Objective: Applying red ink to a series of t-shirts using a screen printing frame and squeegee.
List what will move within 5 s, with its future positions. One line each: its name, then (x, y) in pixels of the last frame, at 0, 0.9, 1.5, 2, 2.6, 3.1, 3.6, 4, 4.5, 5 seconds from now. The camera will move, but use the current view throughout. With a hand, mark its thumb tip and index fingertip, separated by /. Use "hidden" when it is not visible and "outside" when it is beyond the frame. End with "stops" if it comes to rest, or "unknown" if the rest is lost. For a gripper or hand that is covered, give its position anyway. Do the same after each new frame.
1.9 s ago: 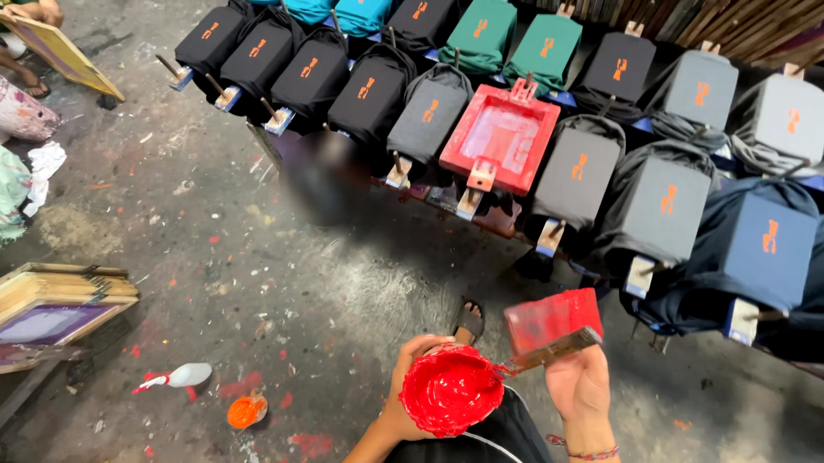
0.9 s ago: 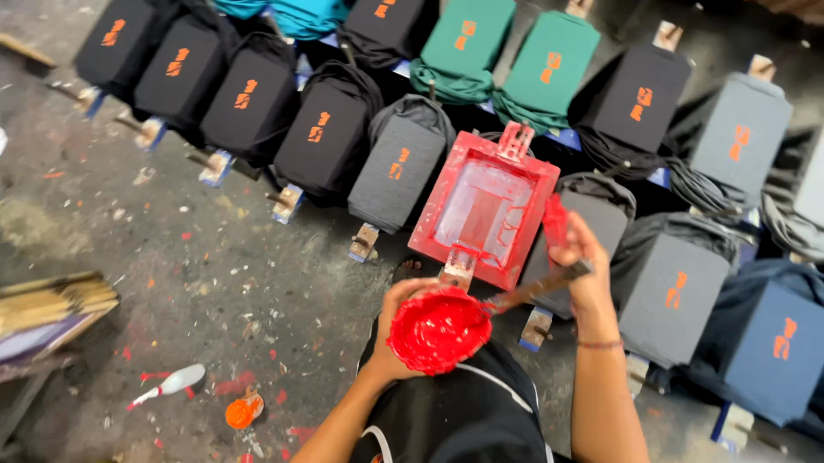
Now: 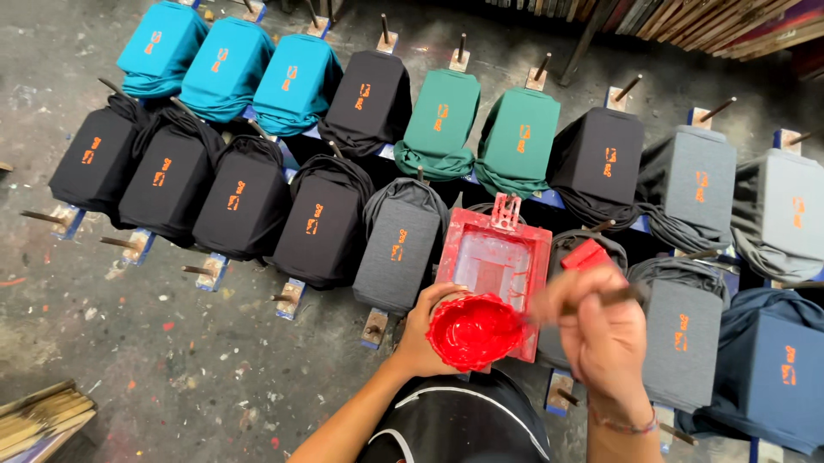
cup of red ink: (474, 331) (467, 331) (466, 338) (466, 329) (473, 324) (478, 328) (480, 324) (474, 317) (467, 312) (462, 301)
long metal spatula: (579, 306) (542, 372) (560, 369) (540, 374) (559, 368) (575, 356) (533, 363) (576, 356) (524, 346) (535, 336)
left hand: (477, 374)/(454, 287) (469, 369)/(440, 287) (466, 379)/(446, 292) (465, 368)/(449, 284) (474, 358)/(457, 279) (478, 367)/(464, 281) (477, 357)/(463, 278) (472, 353)/(461, 273) (460, 340)/(454, 266) (452, 333)/(450, 256)
right hand: (588, 302)/(577, 300) (571, 367)/(571, 394) (641, 396)/(614, 409) (582, 382)/(573, 408) (636, 422)/(590, 394) (638, 362)/(626, 387) (615, 401)/(564, 390) (652, 364)/(632, 388) (603, 388)/(557, 379) (615, 367)/(583, 387)

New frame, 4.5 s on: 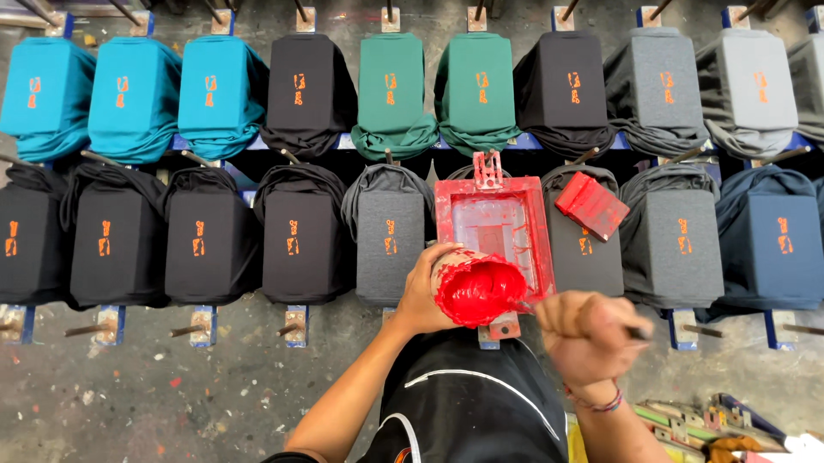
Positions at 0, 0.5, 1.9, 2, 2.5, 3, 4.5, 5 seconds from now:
cup of red ink: (479, 288) (470, 279) (481, 265) (483, 267) (491, 269) (494, 268) (479, 222) (486, 211)
long metal spatula: (554, 313) (559, 297) (574, 277) (553, 291) (589, 277) (575, 286) (554, 240) (565, 231)
left hand: (480, 318)/(451, 247) (470, 314)/(444, 237) (482, 292)/(450, 228) (483, 295)/(450, 230) (490, 296)/(462, 230) (491, 295)/(466, 229) (461, 227)/(468, 187) (457, 204)/(489, 178)
right hand: (651, 337)/(594, 333) (651, 307)/(621, 333) (651, 292)/(619, 308) (604, 284)/(594, 307) (678, 276)/(644, 303) (672, 301)/(616, 305) (591, 261)/(585, 239) (603, 255)/(587, 238)

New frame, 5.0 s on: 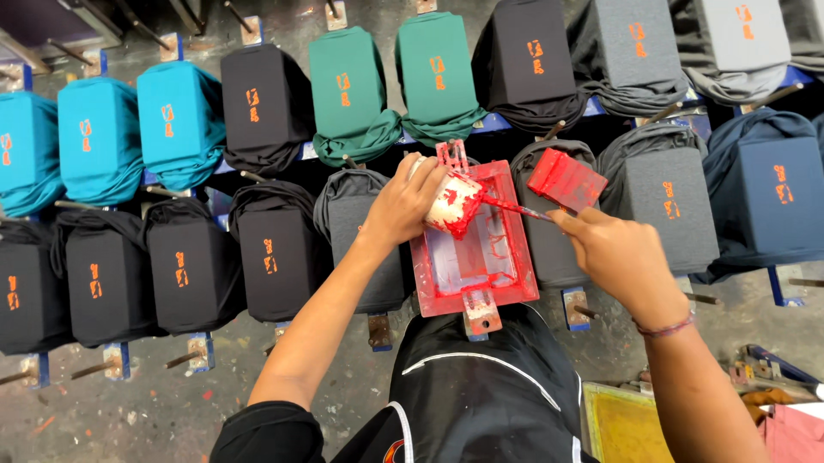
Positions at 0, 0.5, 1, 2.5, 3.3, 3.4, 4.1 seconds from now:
cup of red ink: (449, 202) (454, 197) (452, 202) (413, 207) (413, 211) (411, 212) (392, 223)
long metal spatula: (530, 212) (536, 216) (538, 220) (532, 220) (523, 231) (529, 229) (534, 217)
left hand: (420, 198)/(445, 168) (425, 188)/(451, 164) (435, 186)/(448, 170) (381, 205)/(397, 178) (399, 225)/(393, 184) (397, 221)/(389, 185) (401, 240)/(359, 201)
right hand: (571, 233)/(554, 217) (580, 236)/(561, 223) (587, 239)/(568, 228) (594, 238)/(577, 226) (570, 245)/(557, 234) (575, 241)/(565, 232) (588, 227)/(579, 221)

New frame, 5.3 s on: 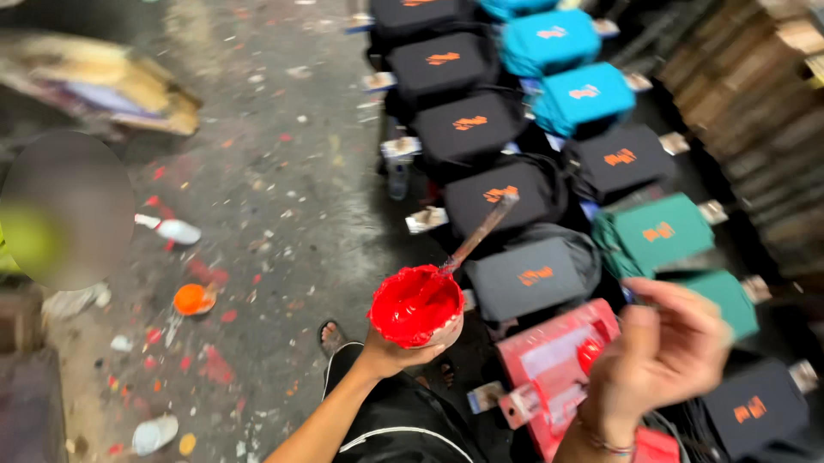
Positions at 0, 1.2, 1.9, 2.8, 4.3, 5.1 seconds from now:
cup of red ink: (417, 309) (90, 231) (35, 246) (158, 285) hidden hidden
long metal spatula: (463, 252) (75, 180) (18, 215) (147, 273) hidden hidden
red squeegee: (654, 446) (654, 446) (654, 446) (654, 446) (654, 446) outside
red screen printing frame: (569, 376) (569, 376) (569, 376) (569, 376) (569, 376) (553, 398)
left hand: (439, 349)/(421, 288) (65, 236)/(2, 244) (8, 242)/outside (169, 282)/(165, 310) (291, 248)/(318, 220) (521, 378)/(521, 345)
right hand: (646, 301)/(659, 301) (135, 264)/(110, 235) (67, 263)/(49, 248) (161, 281)/(152, 273) (303, 239)/(311, 217) outside

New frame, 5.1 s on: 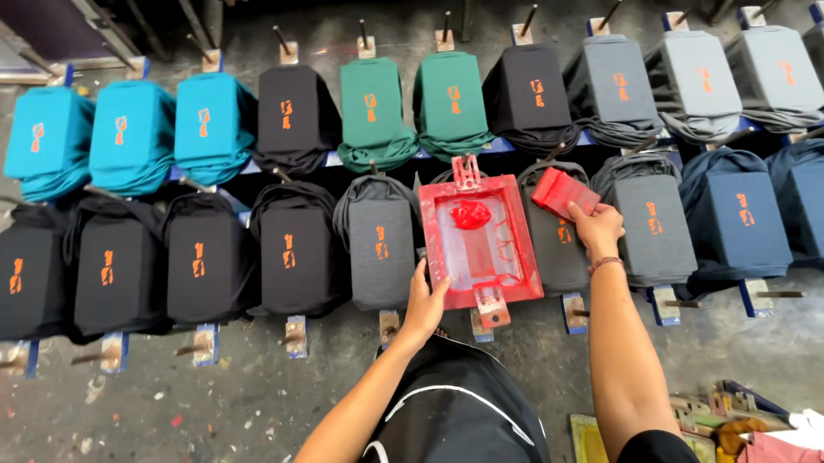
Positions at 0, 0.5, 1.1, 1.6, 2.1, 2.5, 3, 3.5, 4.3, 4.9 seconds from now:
red squeegee: (565, 194) (558, 205) (526, 244) (781, 352) outside outside outside outside outside outside
red screen printing frame: (479, 242) (477, 237) (479, 248) (714, 316) outside outside outside outside outside outside
left hand: (449, 279)/(424, 262) (455, 259)/(424, 244) (456, 258)/(420, 239) (646, 303)/(608, 263) outside outside outside outside outside outside
right hand: (565, 204)/(590, 207) (558, 212)/(566, 207) (537, 245)/(540, 242) (735, 360)/(735, 348) outside outside outside outside outside outside

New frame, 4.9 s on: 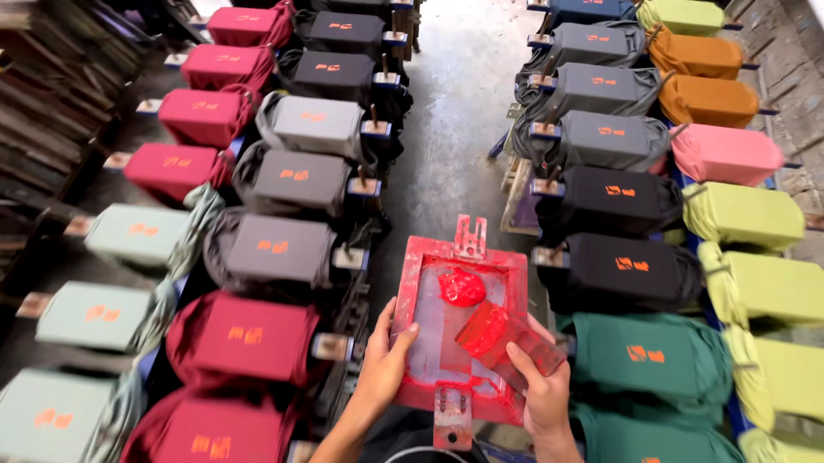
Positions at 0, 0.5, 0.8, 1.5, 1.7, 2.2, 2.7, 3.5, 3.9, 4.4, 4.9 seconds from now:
red squeegee: (509, 346) (513, 122) (537, 54) outside (592, 1) outside (595, 2) outside outside outside outside
red screen printing frame: (461, 329) (481, 104) (512, 38) outside outside outside outside outside outside outside outside
left hand: (414, 327)/(399, 298) (449, 87)/(440, 86) (489, 15)/(480, 18) outside outside outside outside outside outside outside outside
right hand: (511, 347)/(528, 316) (515, 115)/(530, 112) (541, 45)/(555, 46) outside/(593, 0) outside/(595, 7) outside/(610, 1) outside/(608, 9) outside outside outside outside

